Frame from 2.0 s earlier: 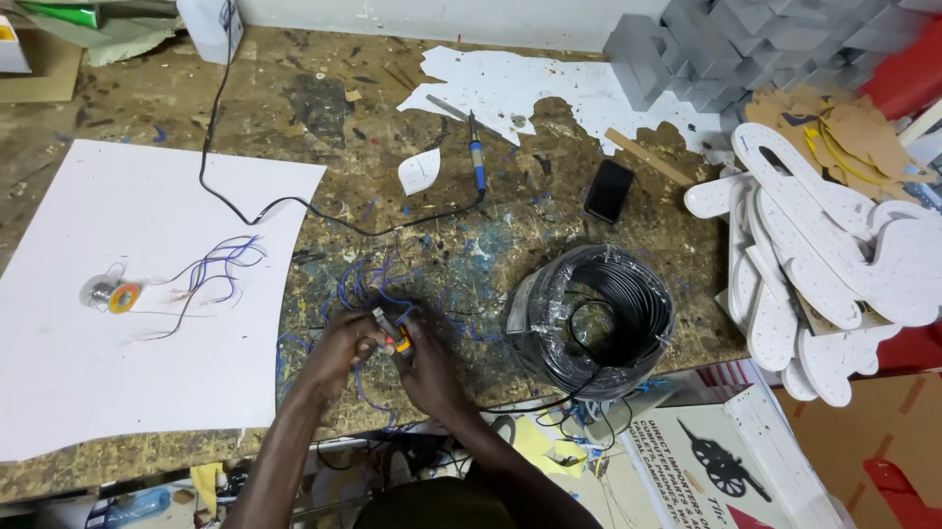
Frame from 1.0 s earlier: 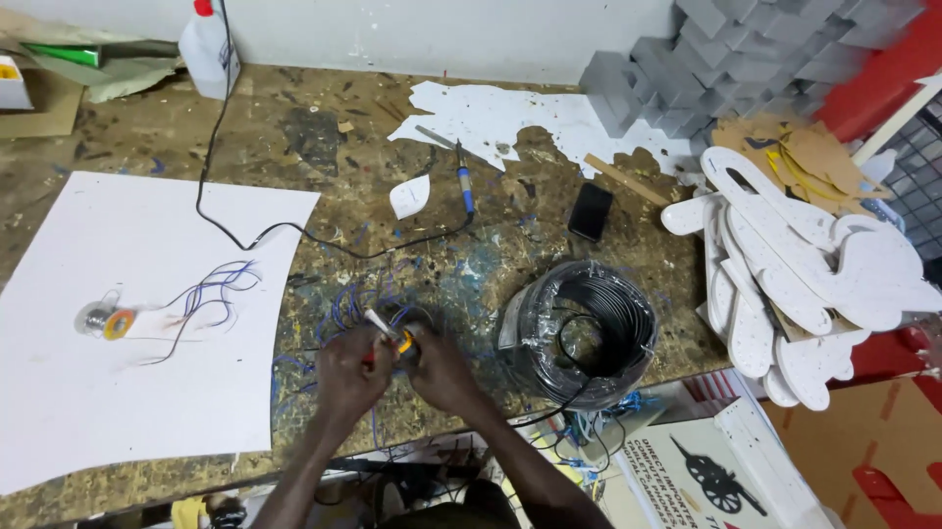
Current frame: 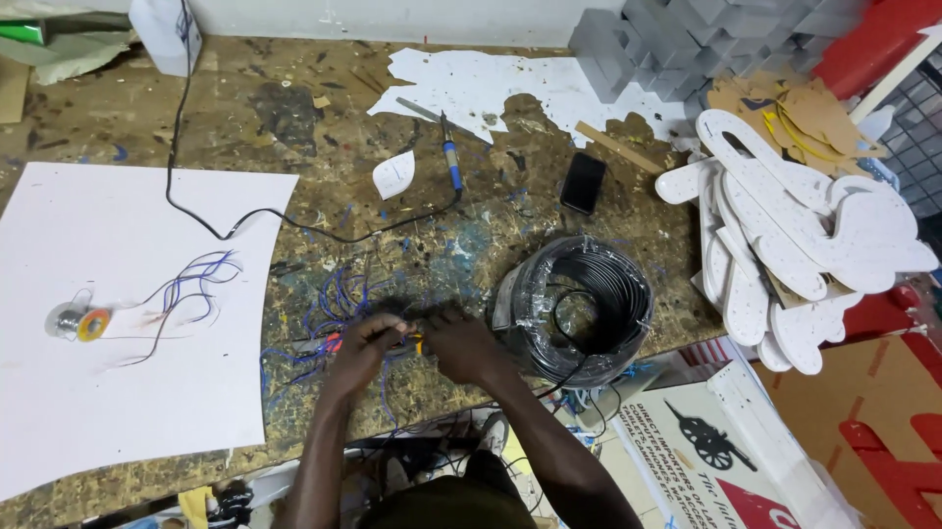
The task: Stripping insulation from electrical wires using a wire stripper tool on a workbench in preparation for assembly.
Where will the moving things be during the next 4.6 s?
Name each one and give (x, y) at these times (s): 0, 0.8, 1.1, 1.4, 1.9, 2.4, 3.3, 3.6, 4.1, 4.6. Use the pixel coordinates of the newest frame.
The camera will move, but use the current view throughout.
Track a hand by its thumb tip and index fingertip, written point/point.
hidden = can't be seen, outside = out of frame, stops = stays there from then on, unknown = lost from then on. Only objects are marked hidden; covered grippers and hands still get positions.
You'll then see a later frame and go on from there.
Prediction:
orange and black pliers: (418, 341) (431, 314) (409, 322) (421, 326) (459, 285) (477, 281) (431, 327) (397, 341) (399, 345) (381, 349)
thin blue wire: (400, 331) (391, 328) (383, 340) (390, 344) (406, 313) (388, 328) (378, 327) (367, 316) (382, 315) (365, 312)
left hand: (408, 324)/(413, 324) (370, 332)/(380, 325) (378, 340)/(391, 351) (403, 341)/(399, 362) (381, 333)/(368, 362) (354, 356)/(371, 346) (346, 326)/(354, 317) (364, 328)/(375, 323) (381, 341)/(386, 301) (358, 353)/(346, 292)
right hand: (446, 353)/(418, 323) (410, 333)/(421, 314) (390, 338)/(392, 331) (395, 340)/(400, 324) (440, 289)/(444, 276) (460, 274)/(480, 260) (408, 332)/(410, 313) (396, 356)/(396, 323) (393, 361)/(397, 320) (375, 367)/(375, 321)

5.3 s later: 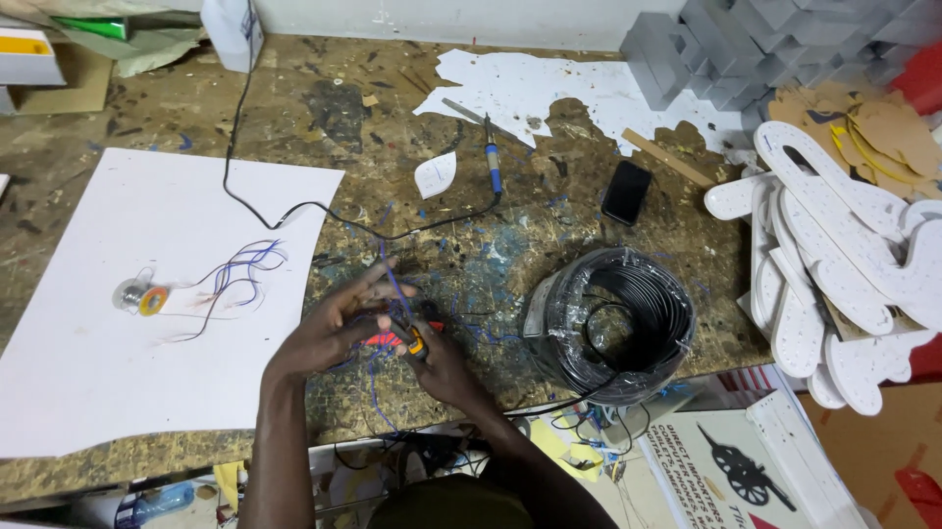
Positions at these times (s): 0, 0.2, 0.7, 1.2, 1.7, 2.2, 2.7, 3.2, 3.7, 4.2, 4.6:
thin blue wire: (395, 291) (393, 284) (393, 266) (377, 306) (388, 331) (401, 328) (401, 321) (402, 325) (405, 327) (398, 338) (400, 339)
left hand: (392, 327)/(399, 257) (394, 262)/(406, 234) (386, 222)/(390, 201) (370, 247)/(366, 221) (389, 332)/(396, 327) (397, 322)/(412, 331) (390, 336)/(400, 338) (395, 341)/(409, 336) (401, 333)/(415, 347) (396, 338)/(403, 320) (408, 347)/(394, 353)

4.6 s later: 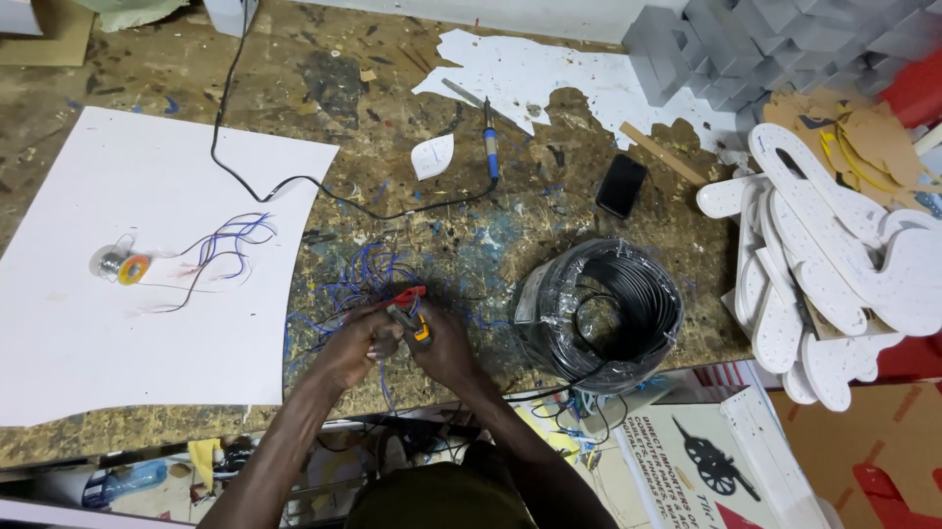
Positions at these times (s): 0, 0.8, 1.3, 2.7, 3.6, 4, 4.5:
orange and black pliers: (417, 328) (441, 300) (483, 259) (491, 278) stops
thin blue wire: (395, 320) (418, 283) (383, 282) (393, 272) (405, 278) (391, 281) (384, 288)
left hand: (403, 329)/(389, 333) (417, 274)/(428, 261) (369, 264)/(380, 268) (325, 254)/(327, 240) (333, 261)/(331, 248) (319, 264)/(317, 253) (323, 273)/(325, 265)
right hand: (400, 332)/(400, 314) (421, 308)/(423, 306) (468, 266)/(489, 249) (448, 288)/(437, 282) (463, 281)/(451, 285) (451, 284)/(444, 308) (439, 285)/(436, 283)

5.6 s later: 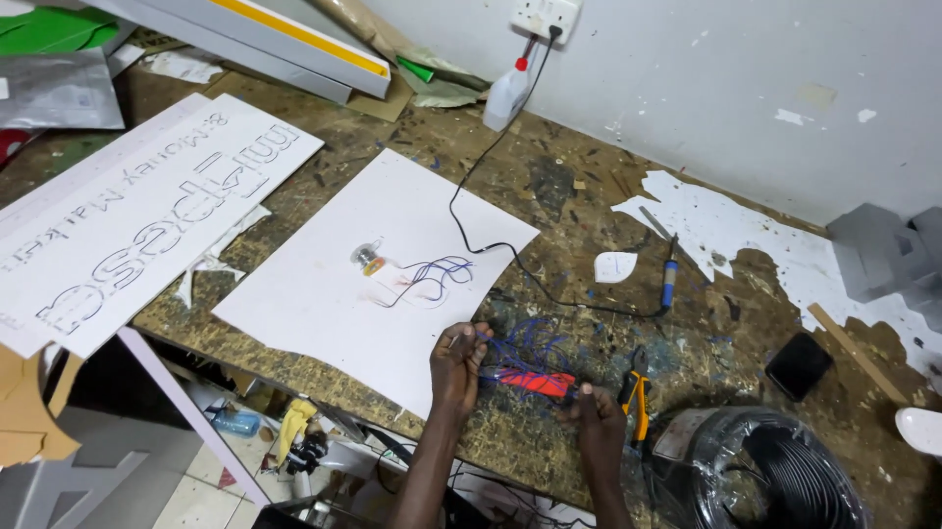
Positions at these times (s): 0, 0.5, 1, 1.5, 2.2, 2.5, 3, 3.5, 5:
orange and black pliers: (636, 392) (636, 392) (636, 392) (636, 392) (636, 392) (636, 392) (636, 392) (623, 383) (609, 360)
thin blue wire: (527, 366) (551, 368) (554, 380) (554, 392) (555, 324) (539, 315) (560, 311) (576, 319) (564, 336)
left hand: (472, 330)/(470, 329) (493, 337)/(495, 339) (491, 358)/(489, 357) (491, 374)/(485, 370) (500, 292)/(499, 289) (500, 275)/(501, 273) (550, 306)/(549, 302) (575, 317)/(575, 311) (562, 316)/(560, 314)
right hand: (587, 384)/(574, 410) (616, 382)/(605, 411) (616, 398)/(605, 403) (618, 402)/(607, 403) (632, 362)/(623, 354) (588, 343)/(577, 341) (570, 345)/(573, 338) (594, 389)/(632, 367) (596, 354)/(594, 350)

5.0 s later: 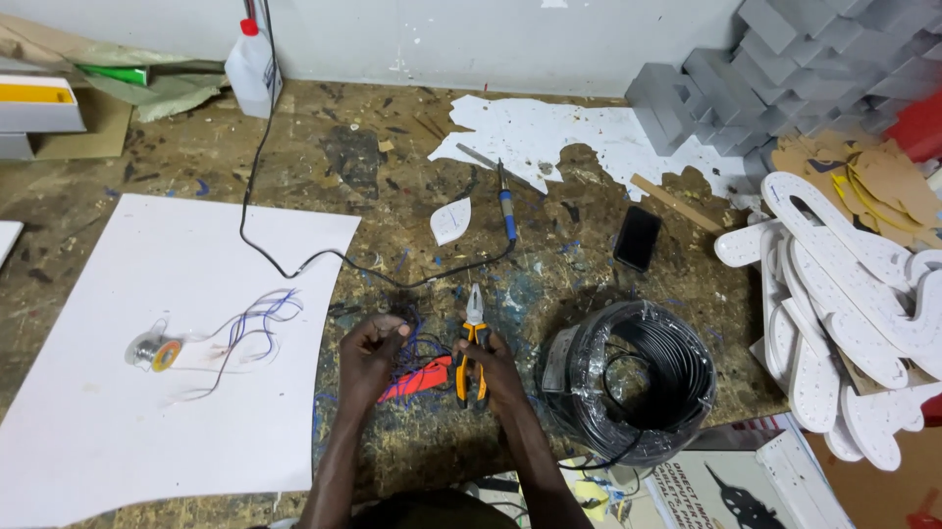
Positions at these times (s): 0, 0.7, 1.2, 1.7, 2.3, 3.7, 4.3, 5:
thin blue wire: (419, 338) (429, 340) (431, 342) (432, 341) (434, 337) (439, 332) stops
left hand: (406, 323)/(404, 320) (410, 325)/(410, 325) (413, 324)/(412, 328) (419, 326)/(415, 332) (420, 325)/(422, 323) (429, 321)/(427, 315) (438, 329)/(441, 323) (445, 344)/(449, 343)
right hand: (459, 339)/(458, 332) (450, 339)/(456, 338) (451, 342)/(453, 339) (451, 345)/(452, 343) (448, 342)/(450, 340) (445, 346)/(453, 327) (441, 341)/(457, 311) (446, 344)/(454, 318)

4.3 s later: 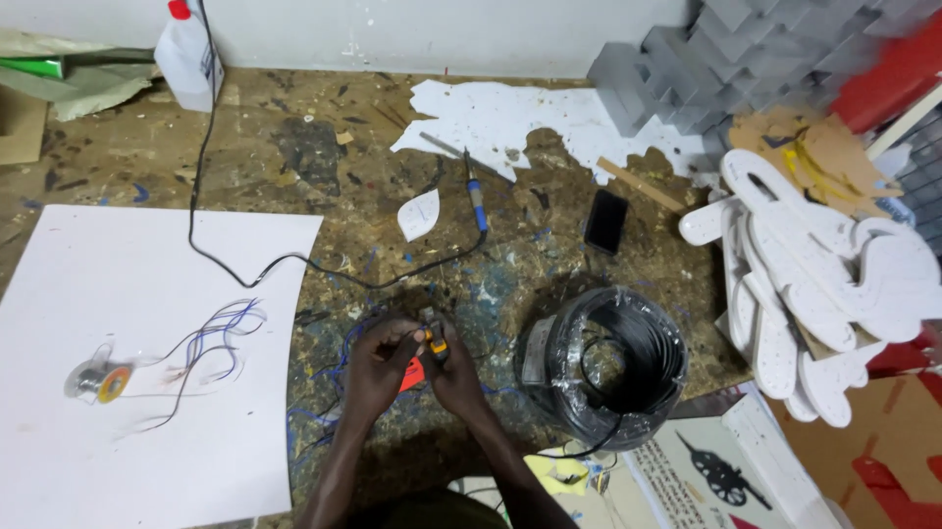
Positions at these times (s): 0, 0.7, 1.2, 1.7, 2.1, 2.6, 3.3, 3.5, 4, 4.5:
orange and black pliers: (436, 338) (440, 345) (436, 351) (425, 349) (419, 352) (421, 350) (406, 342) (407, 339) (495, 327) (446, 342)
thin blue wire: (419, 332) (422, 336) (422, 335) (414, 328) (406, 331) (411, 334) (357, 317) (366, 301) (345, 292) (374, 310)
left hand: (416, 332)/(419, 326) (425, 349)/(429, 347) (412, 360)/(420, 356) (402, 354)/(413, 346) (395, 357)/(412, 342) (404, 352)/(382, 389) (369, 331)/(389, 334) (377, 308)/(394, 320) (346, 291)/(369, 290) (371, 315)/(381, 323)
right hand: (420, 343)/(434, 311) (426, 346)/(432, 319) (422, 348)/(433, 328) (419, 347)/(425, 339) (420, 356)/(412, 325) (413, 356)/(424, 324) (386, 364)/(387, 349) (384, 345)/(387, 344) (474, 319)/(500, 316) (431, 346)/(426, 338)

